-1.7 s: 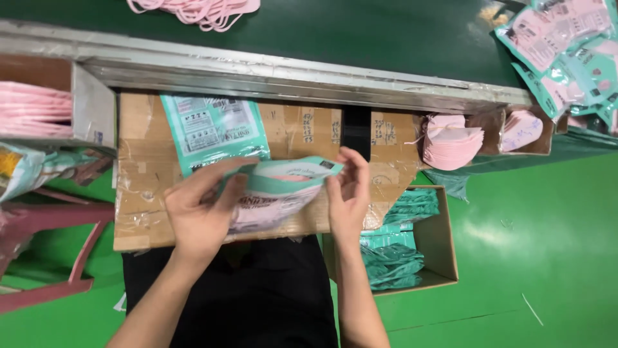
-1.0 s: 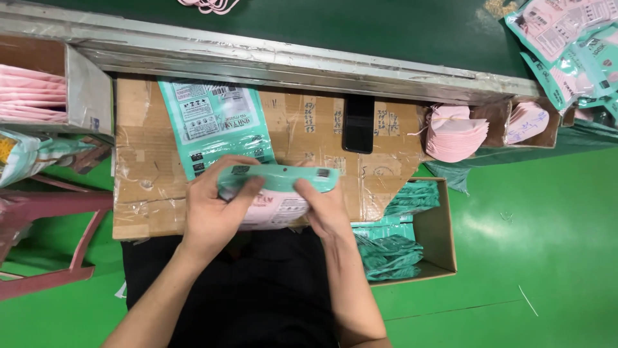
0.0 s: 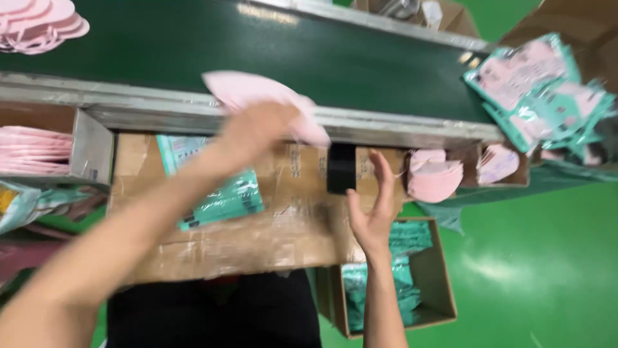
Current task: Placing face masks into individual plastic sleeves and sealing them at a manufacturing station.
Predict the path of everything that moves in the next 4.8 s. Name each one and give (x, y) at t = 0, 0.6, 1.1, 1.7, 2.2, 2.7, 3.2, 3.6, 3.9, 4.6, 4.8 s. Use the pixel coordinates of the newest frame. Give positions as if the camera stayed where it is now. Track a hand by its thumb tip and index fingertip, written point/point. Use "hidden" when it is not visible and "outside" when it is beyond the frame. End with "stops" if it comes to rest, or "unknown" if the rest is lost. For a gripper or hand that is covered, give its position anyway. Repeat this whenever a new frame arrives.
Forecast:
teal printed plastic sleeve: (210, 181) (210, 181) (210, 181) (181, 164) (183, 174) (185, 175) (235, 197) (228, 239) (236, 249) (196, 257) (203, 255)
bunch of pink face masks: (266, 104) (290, 216) (291, 211) (234, 196) (233, 211) (246, 198) (239, 194) (246, 235) (254, 245) (245, 239) (246, 243)
left hand: (285, 128)/(298, 115) (285, 237)/(271, 176) (286, 226)/(279, 185) (209, 181)/(209, 179) (232, 200)/(232, 194) (233, 201)/(225, 186) (281, 267)/(282, 251) (218, 201)/(217, 189) (224, 209)/(221, 209) (242, 222)/(240, 217) (245, 223)/(244, 216)
right hand: (351, 185)/(377, 154) (287, 230)/(320, 184) (294, 225)/(305, 194) (257, 186)/(256, 176) (253, 194)/(261, 180) (273, 196)/(276, 185) (273, 214)/(277, 203) (305, 205)/(314, 187) (316, 201)/(315, 204) (280, 225)/(283, 221) (274, 228)/(277, 225)

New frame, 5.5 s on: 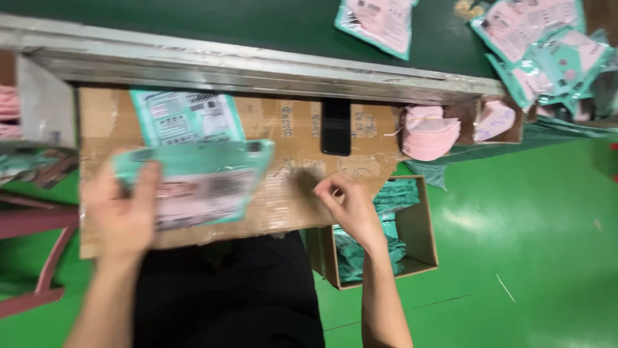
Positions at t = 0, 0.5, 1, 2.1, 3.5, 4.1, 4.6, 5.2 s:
teal printed plastic sleeve: (198, 184) (538, 34) hidden hidden hidden hidden hidden hidden
teal printed plastic sleeve: (188, 121) (188, 121) (188, 121) (188, 121) (162, 124) (166, 124) (145, 117) (221, 196)
bunch of pink face masks: (198, 198) (538, 29) hidden hidden hidden hidden hidden hidden
bunch of pink face masks: hidden hidden outside (277, 192) (223, 168) (236, 181) (214, 155) (223, 182)
left hand: (167, 167)/(169, 163) (208, 179)/(209, 157) (161, 43)/outside (282, 213)/(262, 143) (205, 156)/(203, 148) (228, 187)/(221, 178) (204, 166)/(195, 156) (237, 190)/(229, 156)
right hand: (318, 193)/(318, 190) (488, 119)/(475, 117) (304, 175)/(301, 171) (278, 201)/(305, 155) (244, 157)/(253, 140) (256, 164)/(261, 150) (244, 189)/(232, 177) (260, 197)/(262, 184)

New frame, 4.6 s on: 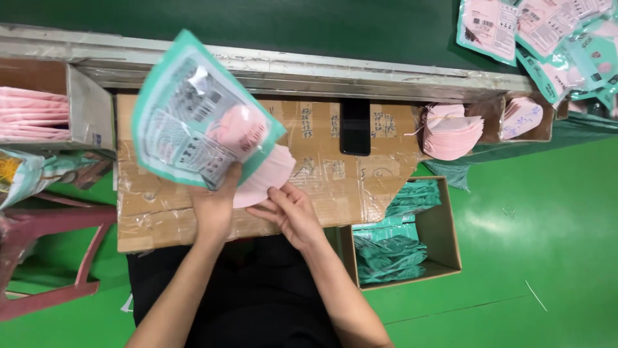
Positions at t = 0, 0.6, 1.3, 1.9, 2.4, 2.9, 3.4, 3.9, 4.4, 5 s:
teal printed plastic sleeve: (203, 116) (269, 181) (273, 206) (261, 195) (272, 203) (286, 191) hidden hidden hidden hidden
bunch of pink face masks: (251, 155) (260, 180) (272, 216) (267, 205) (275, 203) (282, 202) hidden hidden hidden hidden
bunch of pink face masks: hidden hidden hidden (200, 15) (200, 15) (200, 15) outside (332, 172) (306, 197) (310, 184)
left hand: (237, 165)/(229, 155) (272, 188)/(267, 155) (231, 181)/(231, 180) (251, 189)/(250, 183) (273, 202)/(268, 195) (274, 155)/(273, 146) outside (307, 206)/(289, 134) (298, 208)/(290, 162) (290, 197)/(281, 160)
right hand: (273, 189)/(262, 178) (289, 197)/(292, 185) (312, 175)/(312, 177) (288, 199)/(292, 194) (282, 198)/(284, 192) (313, 194)/(311, 174) (379, 137)/(379, 123) (329, 184)/(336, 160) (293, 213)/(331, 160) (323, 192)/(325, 179)

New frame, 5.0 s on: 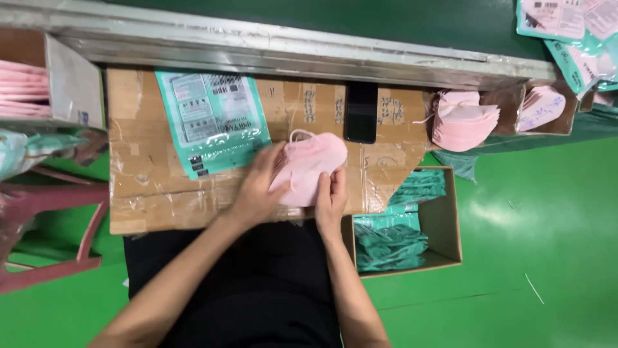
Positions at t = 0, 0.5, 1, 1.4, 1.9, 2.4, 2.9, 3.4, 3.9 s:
teal printed plastic sleeve: (214, 121) (207, 111) (224, 117) (264, 100) (195, 101) (269, 163) (265, 200) (240, 214) (269, 237)
bunch of pink face masks: (309, 169) (248, 159) (264, 172) (279, 172) (258, 143) (265, 158) (268, 205) (255, 212) (275, 227)
left hand: (288, 182)/(279, 143) (243, 158)/(244, 135) (239, 154)/(242, 141) (229, 163)/(197, 140) (243, 157)/(239, 147) (282, 210)/(281, 181) (238, 170)/(237, 160) (237, 184)/(235, 172) (272, 206)/(270, 200)
right hand: (325, 177)/(327, 163) (270, 144)/(266, 134) (277, 159)/(276, 155) (293, 156)/(298, 147) (288, 173)/(281, 154) (299, 185)/(301, 169) (328, 169)/(330, 162) (292, 198)/(299, 195) (288, 208)/(295, 206)

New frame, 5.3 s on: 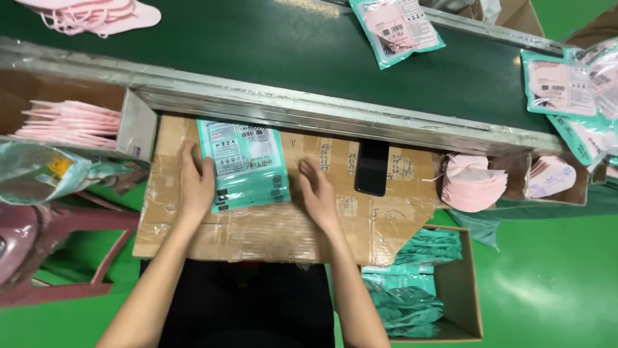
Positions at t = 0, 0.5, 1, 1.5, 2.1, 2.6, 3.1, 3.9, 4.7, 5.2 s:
teal printed plastic sleeve: (245, 164) (253, 176) (251, 181) (246, 183) (250, 187) (250, 187) (247, 184) (243, 178) (250, 172) (250, 169)
stack of teal plastic sleeves: (245, 166) (256, 181) (261, 185) (250, 186) (239, 179) stops
bunch of pink face masks: (92, 12) (92, 12) (92, 12) (92, 12) (243, 39) (313, 169) (316, 219) (333, 206) (269, 225) (271, 231)
left hand: (206, 159)/(189, 141) (217, 163)/(198, 141) (213, 176)/(197, 159) (213, 180)/(207, 165) (266, 79)/(241, 14) (325, 192)/(342, 183) (304, 244)/(294, 178) (249, 201)/(247, 191) (254, 189)/(255, 183) (235, 199)/(239, 191)
right hand: (301, 179)/(304, 160) (277, 167)/(293, 149) (267, 178)/(287, 154) (271, 182)/(285, 159) (295, 186)/(304, 168) (335, 190)/(368, 166) (314, 230)/(342, 193) (346, 211)/(348, 199) (277, 217)/(286, 211) (279, 216)/(292, 198)

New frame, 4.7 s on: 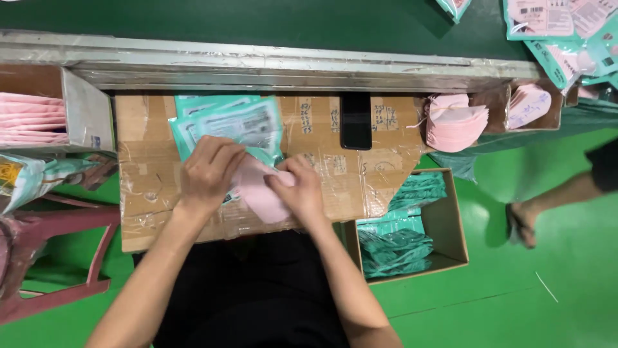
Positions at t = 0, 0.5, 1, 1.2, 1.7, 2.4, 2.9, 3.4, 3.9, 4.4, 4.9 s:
teal printed plastic sleeve: (232, 135) (231, 132) (256, 136) (260, 150) (269, 185) (253, 185) (255, 194) (243, 178) outside hidden hidden
bunch of pink face masks: (263, 189) (272, 196) (267, 135) (261, 150) (266, 199) (243, 197) (243, 203) (200, 204) hidden hidden hidden
bunch of pink face masks: hidden hidden hidden hidden hidden (182, 4) (182, 4) (182, 4) outside (367, 172) (324, 179)
left hand: (241, 154)/(241, 147) (222, 167)/(223, 158) (273, 188)/(272, 181) (297, 241)/(291, 241) (232, 180)/(231, 170) (229, 179)/(227, 170) (258, 190)/(254, 183) (231, 161)/(235, 149) (192, 11)/outside (330, 182)/(349, 132) (313, 190)/(307, 151)
right hand: (270, 179)/(278, 172) (272, 178)/(283, 157) (288, 177)/(283, 176) (292, 183)/(292, 178) (316, 174)/(315, 167) (288, 193)/(296, 190) (272, 195)/(278, 192) (323, 193)/(325, 171) (505, 106)/(496, 89) (353, 172)/(360, 156) (314, 201)/(349, 144)

